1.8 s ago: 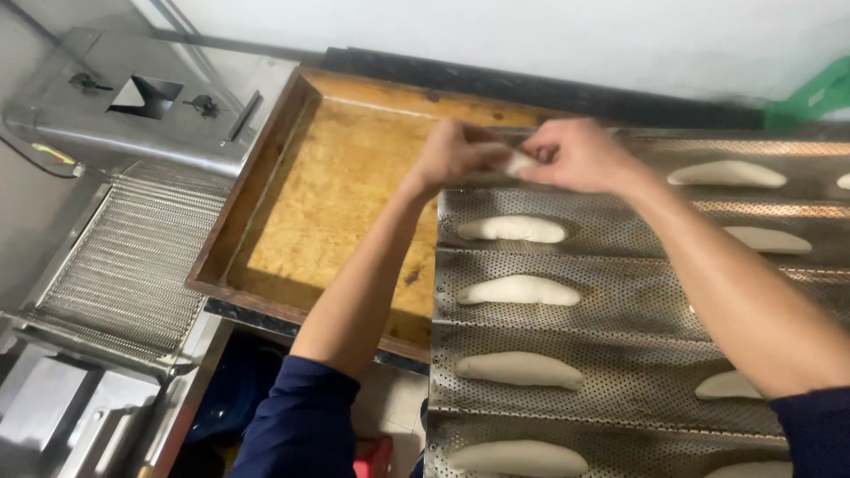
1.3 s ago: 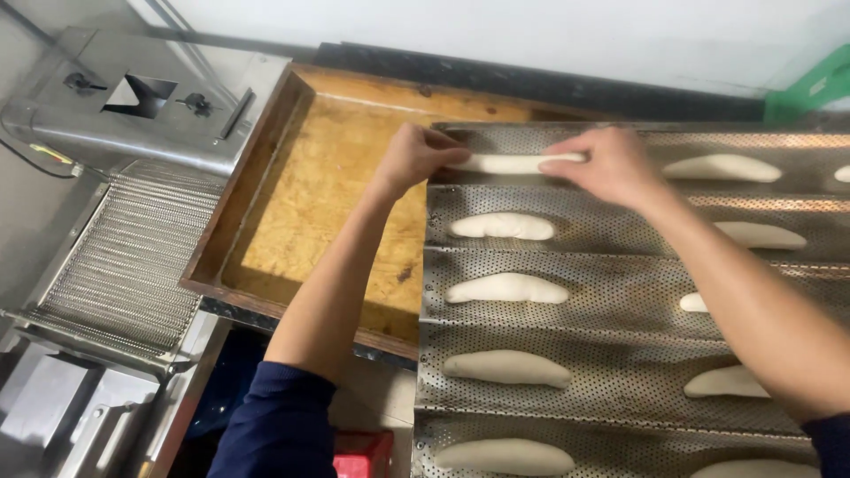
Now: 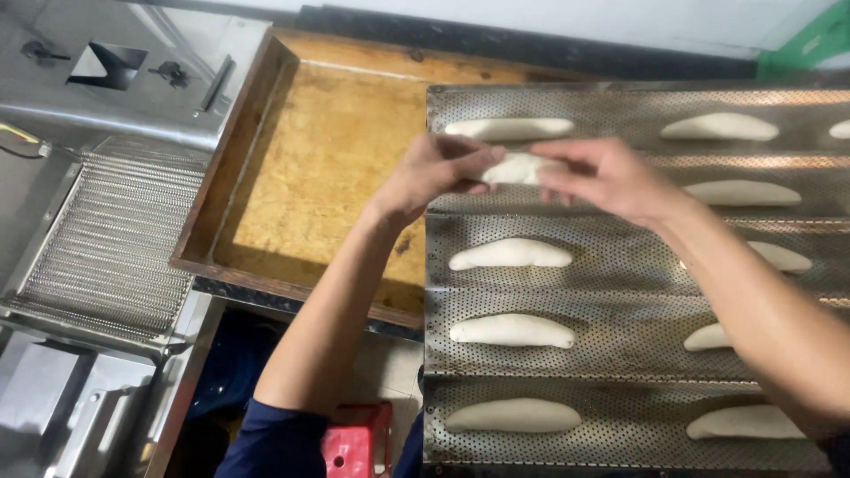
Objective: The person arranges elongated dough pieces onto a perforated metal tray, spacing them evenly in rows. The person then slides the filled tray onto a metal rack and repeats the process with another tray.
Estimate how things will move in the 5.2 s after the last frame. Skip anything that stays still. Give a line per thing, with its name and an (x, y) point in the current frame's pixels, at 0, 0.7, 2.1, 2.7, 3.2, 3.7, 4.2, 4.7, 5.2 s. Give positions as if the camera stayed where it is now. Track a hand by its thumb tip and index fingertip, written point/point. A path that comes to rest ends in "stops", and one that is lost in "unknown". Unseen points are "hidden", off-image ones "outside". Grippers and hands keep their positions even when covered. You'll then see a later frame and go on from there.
elongated dough piece: (515, 169) (504, 187) stops
elongated dough piece: (513, 416) (513, 416) (513, 416) (513, 416) (513, 416) (513, 416) (495, 423) (528, 405) (524, 410)
left hand: (499, 162)/(495, 160) (472, 194)/(465, 199) (462, 251)/(442, 240) (513, 303)/(513, 334) (502, 326)/(507, 298) (464, 324)/(448, 318) (493, 406)/(499, 412) (525, 433)/(526, 387) (487, 424)/(473, 410)
right hand: (538, 184)/(525, 154) (517, 227)/(508, 210) (565, 265)/(556, 240) (515, 354)/(507, 318) (558, 341)/(542, 304) (572, 347)/(563, 315) (497, 442)/(480, 414) (580, 443)/(554, 393) (587, 435)/(583, 401)

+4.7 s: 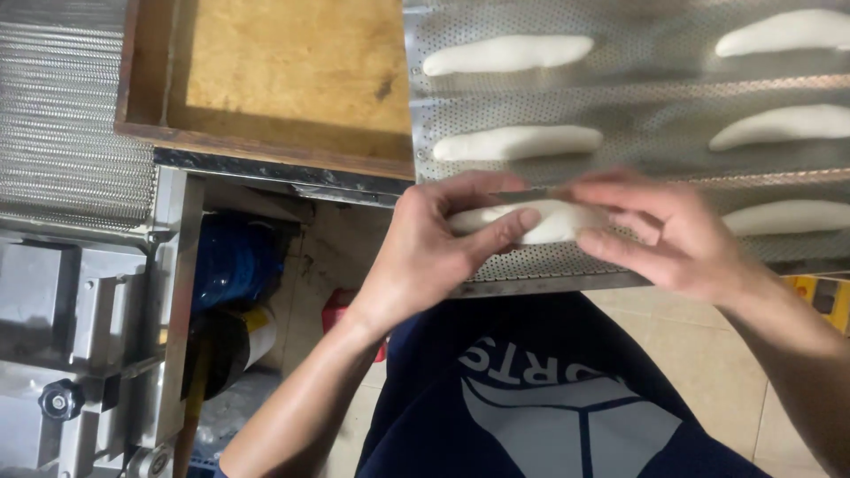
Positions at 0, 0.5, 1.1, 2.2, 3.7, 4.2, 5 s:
elongated dough piece: (531, 220) (525, 238) (534, 231) stops
elongated dough piece: (786, 33) (786, 33) (786, 33) (786, 33) (786, 33) (762, 39) (813, 21)
left hand: (531, 223)/(530, 188) (486, 244)/(470, 236) outside/(679, 36) outside outside outside outside
right hand: (588, 250)/(560, 203) (593, 253)/(590, 220) outside outside outside (804, 34)/(787, 22) outside

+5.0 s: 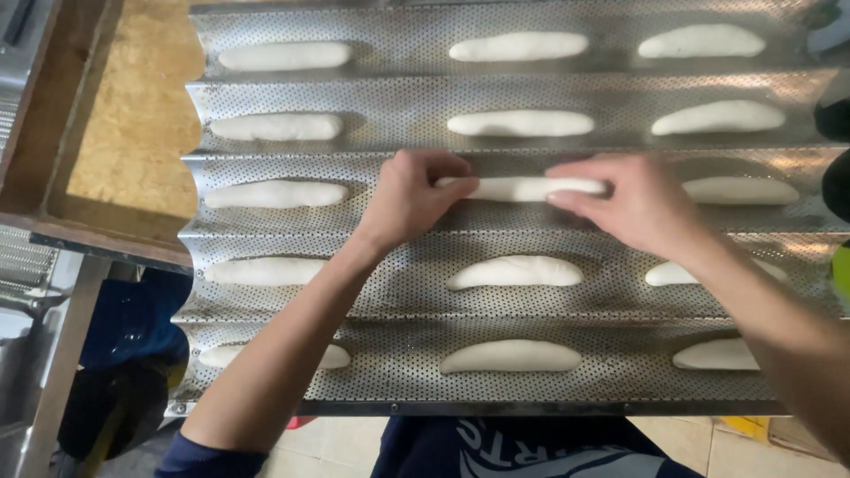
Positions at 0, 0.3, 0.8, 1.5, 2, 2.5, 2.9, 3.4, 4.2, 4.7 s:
elongated dough piece: (511, 356) (511, 356) (511, 356) (511, 356) (511, 356) (516, 360) (519, 353) (495, 356) (620, 350) (620, 350)
elongated dough piece: (701, 41) (701, 41) (701, 41) hidden hidden hidden hidden hidden (721, 27) outside
left hand: (480, 183)/(472, 171) (472, 190)/(457, 179) (504, 250)/(484, 293) (495, 269)/(498, 263) (456, 282)/(430, 265) (504, 353)/(493, 389) (508, 401)/(510, 340) (448, 370)/(434, 361) outside/(697, 13) outside
right hand: (557, 205)/(548, 179) (574, 211)/(562, 179) (489, 303)/(488, 289) (572, 289)/(554, 252) (576, 301)/(574, 269) (515, 406)/(499, 359) (565, 392)/(543, 343) (558, 386)/(552, 355) (710, 35)/(731, 35) outside

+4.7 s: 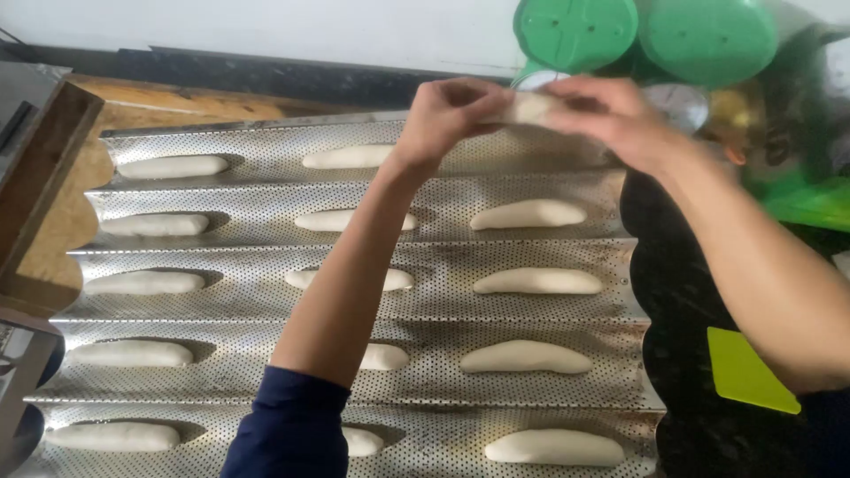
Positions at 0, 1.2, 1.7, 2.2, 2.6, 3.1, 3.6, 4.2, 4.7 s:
elongated dough piece: (531, 108) (521, 145) (521, 145) (521, 145) (521, 145) (521, 145) (521, 145) (521, 145) hidden
elongated dough piece: (538, 281) (538, 281) (538, 281) (503, 274) (537, 272) (548, 269) (526, 274) stops
elongated dough piece: (526, 357) (526, 357) (526, 357) (526, 357) (526, 357) (526, 357) (526, 357) (519, 348) (544, 347)
left hand: (509, 98)/(510, 101) (538, 200)/(520, 201) (499, 194)/(502, 187) (488, 234)/(481, 226) (534, 269)/(529, 273) (505, 267)/(505, 265) (471, 285)/(459, 295) (520, 357)/(513, 346) (508, 352)/(509, 342)
right hand: (549, 120)/(537, 88) (554, 218)/(541, 187) (577, 211)/(563, 188) (511, 281)/(503, 270) (553, 298)/(538, 249) (577, 282)/(566, 258) (537, 321)/(530, 306) (539, 380)/(521, 335) (566, 369)/(563, 337)

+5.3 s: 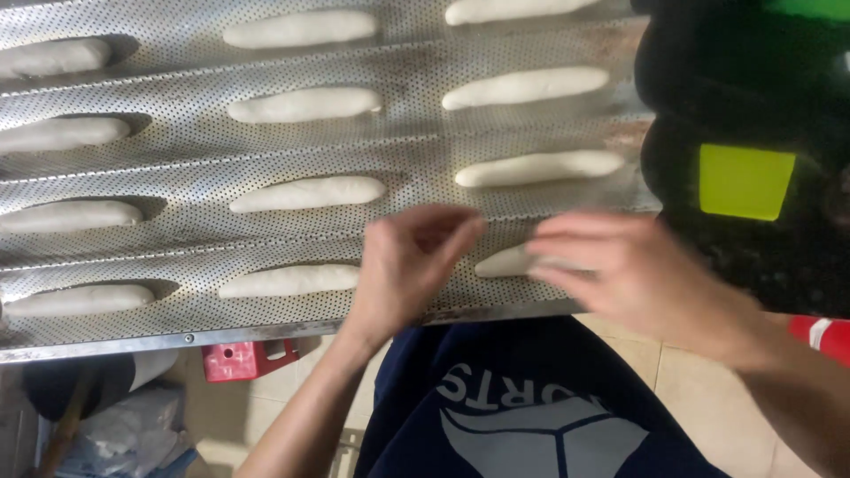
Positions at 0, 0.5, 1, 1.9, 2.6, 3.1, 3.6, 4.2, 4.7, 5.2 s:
perforated metal baguette tray: (308, 133) (308, 133) (308, 133) (376, 94) (121, 273) outside outside outside outside hidden
elongated dough piece: hidden hidden hidden outside (38, 401) outside outside hidden hidden hidden
elongated dough piece: (50, 58) (50, 58) (50, 58) (100, 34) outside outside outside hidden hidden hidden
elongated dough piece: (60, 134) (60, 134) (60, 134) (114, 106) outside outside outside hidden hidden hidden
elongated dough piece: (66, 216) (66, 216) (66, 216) (132, 184) (10, 232) outside outside hidden hidden hidden
elongated dough piece: (78, 300) (78, 300) (78, 300) (144, 265) (52, 309) outside outside hidden hidden hidden
elongated dough piece: hidden hidden hidden outside (204, 267) outside outside hidden hidden hidden
elongated dough piece: (300, 29) (300, 29) (300, 29) (336, 10) (235, 323) outside outside hidden hidden hidden
elongated dough piece: (304, 104) (304, 104) (304, 104) (359, 73) (289, 328) outside outside hidden hidden hidden
elongated dough piece: (308, 194) (308, 194) (308, 194) (370, 154) (238, 199) outside outside hidden hidden hidden
elongated dough piece: (292, 280) (292, 280) (292, 280) (352, 235) (282, 268) outside outside hidden hidden hidden
elongated dough piece: (518, 8) (518, 8) outside outside hidden hidden outside outside hidden hidden
elongated dough piece: (525, 86) (525, 86) (525, 86) (557, 66) hidden hidden outside outside hidden hidden
elongated dough piece: (539, 167) (539, 167) (539, 167) (578, 137) hidden hidden outside outside hidden hidden
elongated dough piece: (521, 262) (548, 260) (553, 258) (591, 216) hidden hidden hidden outside hidden hidden
left hand: (481, 230)/(480, 217) (547, 271)/(537, 251) (499, 266)/(502, 257) (218, 343)/(258, 357) (149, 474)/(163, 448) outside outside outside outside outside/(27, 405)
right hand: (538, 280)/(522, 258) (583, 283)/(571, 240) (614, 280)/(603, 245) (636, 12)/(631, 16) unknown

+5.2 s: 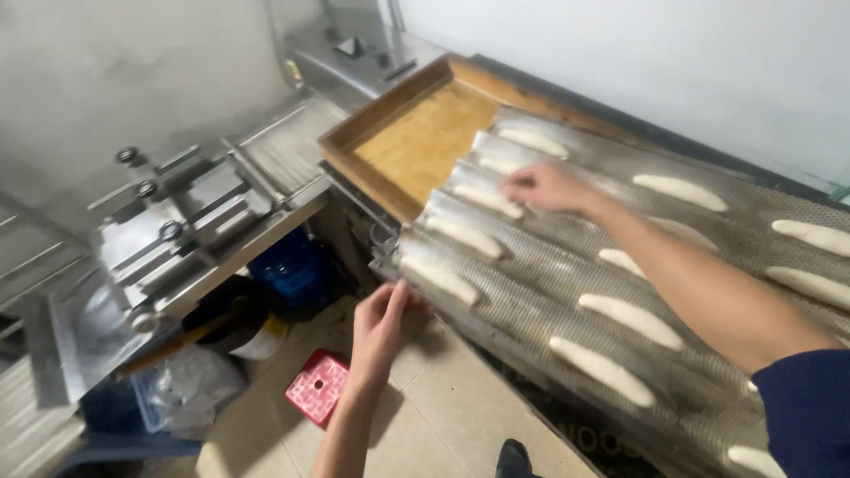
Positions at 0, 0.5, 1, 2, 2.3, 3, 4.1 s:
elongated dough piece: (534, 141) (505, 121) (527, 121) stops
elongated dough piece: (505, 165) (505, 165) (505, 165) (498, 154) (507, 149) (510, 158) (490, 132)
elongated dough piece: (487, 199) (487, 199) (487, 199) (487, 199) (487, 199) (487, 199) (505, 181)
left hand: (403, 282)/(420, 297) (484, 107)/(486, 110) (532, 118)/(533, 122) (497, 109)/(497, 116) (507, 131)/(503, 153) (491, 148)/(486, 148) (476, 142)/(482, 153)
right hand: (503, 192)/(502, 190) (503, 134)/(505, 124) (520, 130)/(530, 123) (488, 145)/(490, 143) (494, 146)/(499, 137) (523, 162)/(530, 156) (496, 170)/(501, 158)

